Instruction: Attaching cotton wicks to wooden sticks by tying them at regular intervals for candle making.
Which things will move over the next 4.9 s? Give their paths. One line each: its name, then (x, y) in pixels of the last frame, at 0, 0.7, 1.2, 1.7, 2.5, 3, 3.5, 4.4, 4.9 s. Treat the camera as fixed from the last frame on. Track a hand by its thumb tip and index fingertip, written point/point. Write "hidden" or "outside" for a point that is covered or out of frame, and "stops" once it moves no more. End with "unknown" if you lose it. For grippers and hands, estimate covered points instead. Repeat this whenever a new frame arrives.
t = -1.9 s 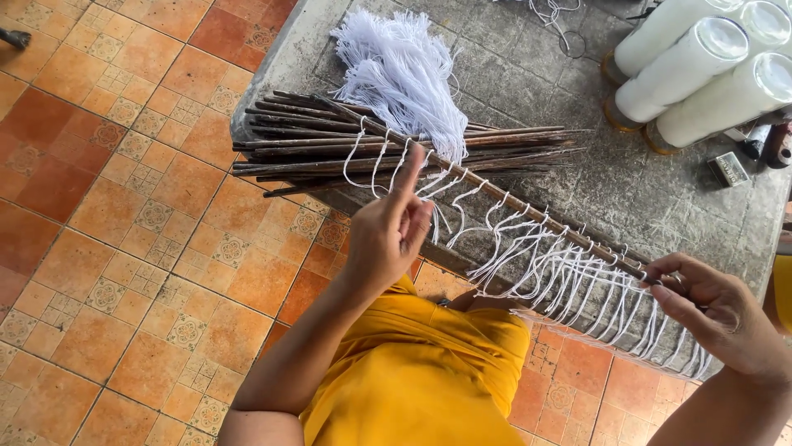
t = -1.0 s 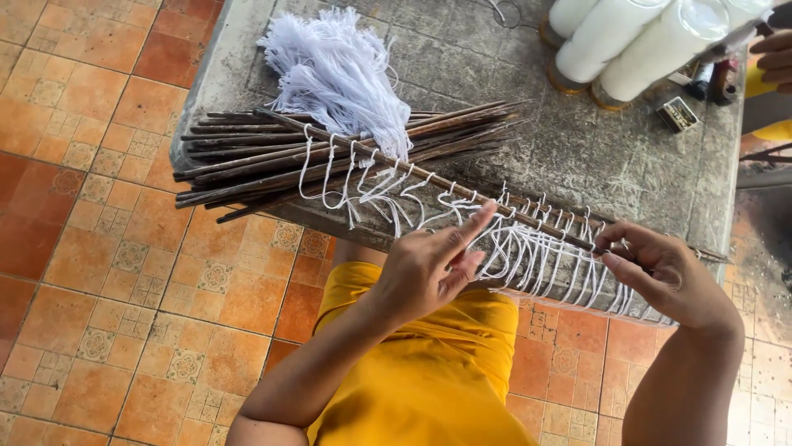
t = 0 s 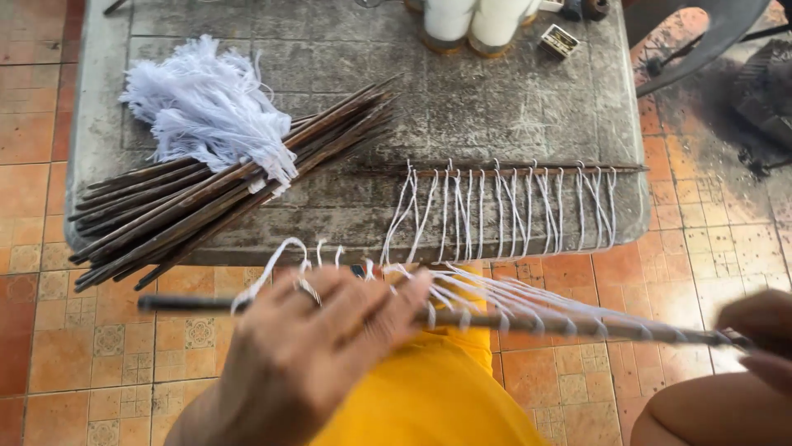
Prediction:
wooden stick with white cotton wicks: (448, 318) (521, 188) (506, 170) (492, 174) (493, 182) stops
wooden stick with white cotton wicks: hidden hidden hidden hidden (222, 200) (102, 197) (181, 190) (143, 158) (178, 179)
left hand: (421, 322)/(422, 272) (481, 192)/(478, 189) (469, 180)/(482, 160) (459, 184)/(465, 168) (223, 210)/(221, 207) (77, 258)/(42, 273) (260, 234)/(285, 211) (337, 253)/(327, 217) (281, 225)/(291, 220)
right hand: (730, 357)/(714, 335) (561, 192)/(584, 162) (512, 196)/(542, 161) (500, 200)/(530, 164) (314, 169)/(314, 156) (336, 177)/(320, 153) (373, 232)/(350, 210) (334, 231)/(333, 218) (354, 233)/(354, 222)

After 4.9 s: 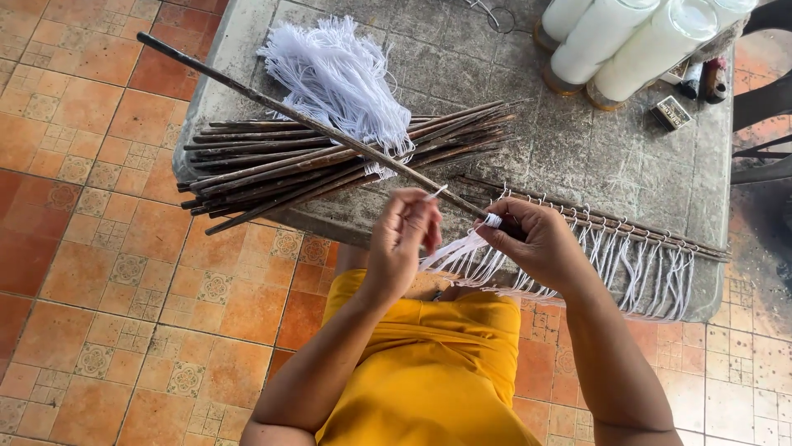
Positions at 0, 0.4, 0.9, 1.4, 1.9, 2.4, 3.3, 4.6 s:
wooden stick with white cotton wicks: (346, 141) (370, 156) (390, 174) (411, 175) (417, 178) (454, 198) (340, 167) (367, 165)
left hand: (427, 210)/(436, 208) (458, 222)/(468, 225) (357, 191)/(385, 203) (350, 191)/(354, 180) (384, 198)/(336, 155) (304, 166)/(301, 130) (497, 269)/(488, 250) (471, 241)/(471, 241)
right hand: (485, 236)/(485, 227) (493, 240)/(492, 235) (524, 262)/(523, 257) (544, 268)/(539, 254) (550, 269)/(543, 257) (578, 283)/(571, 273) (492, 263)/(488, 252) (501, 257)/(495, 243)

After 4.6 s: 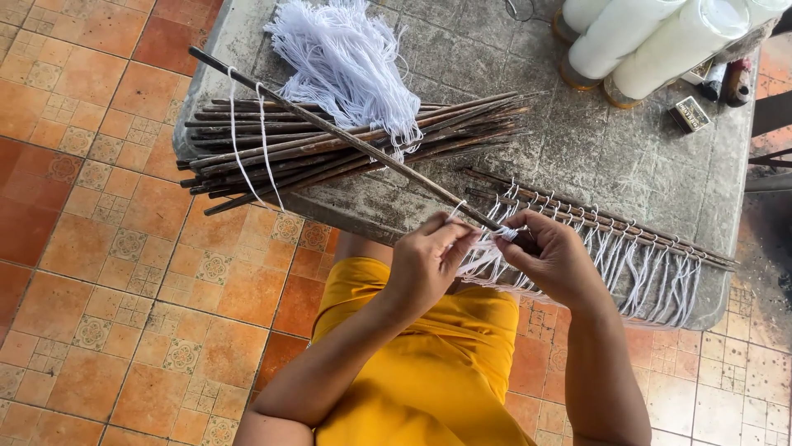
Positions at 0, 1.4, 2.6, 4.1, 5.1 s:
wooden stick with white cotton wicks: (371, 151) (351, 137) (375, 152) (408, 161) (399, 153)
left hand: (475, 236)/(476, 235) (468, 234)/(468, 226) (430, 221)/(426, 219) (307, 168)/(323, 141) (370, 280)/(367, 289)
right hand: (505, 253)/(499, 239) (493, 245)/(489, 236) (505, 249)/(500, 239) (533, 259)/(532, 243) (528, 254)/(527, 238)

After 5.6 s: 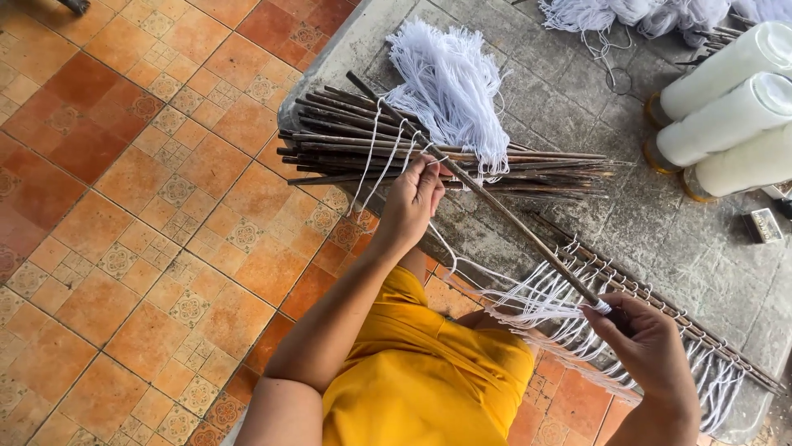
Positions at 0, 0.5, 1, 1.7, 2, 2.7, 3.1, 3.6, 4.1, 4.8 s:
wooden stick with white cotton wicks: (485, 196) (495, 147) (459, 154) (454, 171) (446, 151) (442, 157) (435, 149) (447, 160) (450, 157) (444, 161)
left hand: (434, 169)/(448, 181) (393, 297)/(372, 305) (553, 277)/(553, 278) (418, 161)/(426, 161) (514, 251)/(517, 244) (517, 259)/(519, 250) (546, 281)/(540, 292) (468, 215)/(479, 233) (415, 181)/(417, 167) (449, 192)/(461, 196)
right hand: (588, 322)/(588, 304) (595, 303)/(597, 294) (566, 294)/(566, 283) (564, 298)/(565, 291) (556, 288)/(558, 279) (552, 294)/(553, 280) (550, 298)/(552, 268) (548, 295)/(550, 289) (547, 294)/(549, 286) (540, 293)/(543, 282)

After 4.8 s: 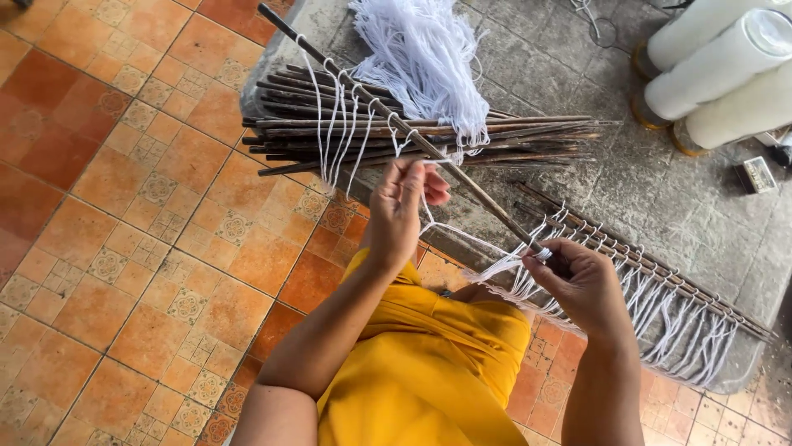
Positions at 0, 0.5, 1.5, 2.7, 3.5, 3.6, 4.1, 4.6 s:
wooden stick with white cotton wicks: (415, 138) (402, 133) (443, 120) (424, 127) (426, 127) (425, 126) (437, 118) (436, 125)
left hand: (419, 172)/(434, 175) (509, 262)/(502, 240) (416, 268)/(415, 266) (512, 248)/(512, 246) (513, 257)/(519, 242) (504, 244)/(512, 244) (482, 235)/(492, 228) (497, 227)/(505, 225)
right hand: (524, 269)/(526, 257) (518, 262)/(517, 256) (538, 253)/(540, 248) (527, 257)/(528, 252) (526, 255)/(529, 252) (529, 257)/(532, 252) (539, 254)/(544, 250) (537, 258)/(539, 253)

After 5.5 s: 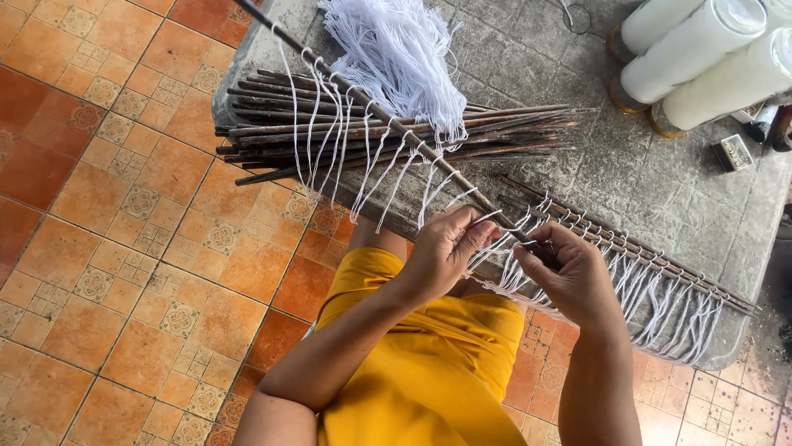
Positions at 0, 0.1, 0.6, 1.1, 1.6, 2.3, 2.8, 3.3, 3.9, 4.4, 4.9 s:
wooden stick with white cotton wicks: (398, 128) (398, 126) (429, 104) (387, 121) (422, 104) (408, 138) (416, 153) (421, 156) (421, 159) stops
left hand: (491, 227)/(489, 242) (493, 230)/(492, 246) (429, 261)/(425, 279) (528, 267)/(527, 234) (413, 298)/(411, 300) (482, 248)/(475, 196) (371, 179)/(341, 134) (336, 157)/(309, 112) (334, 162)/(305, 113) (394, 194)/(383, 150) (443, 220)/(442, 180)
right hand: (519, 258)/(524, 252) (519, 257)/(524, 251) (578, 240)/(567, 229) (558, 243)/(543, 236) (597, 245)/(591, 240) (567, 248)/(561, 252) (565, 257)/(554, 253) (566, 258)/(558, 257) (569, 261)/(561, 263) stops

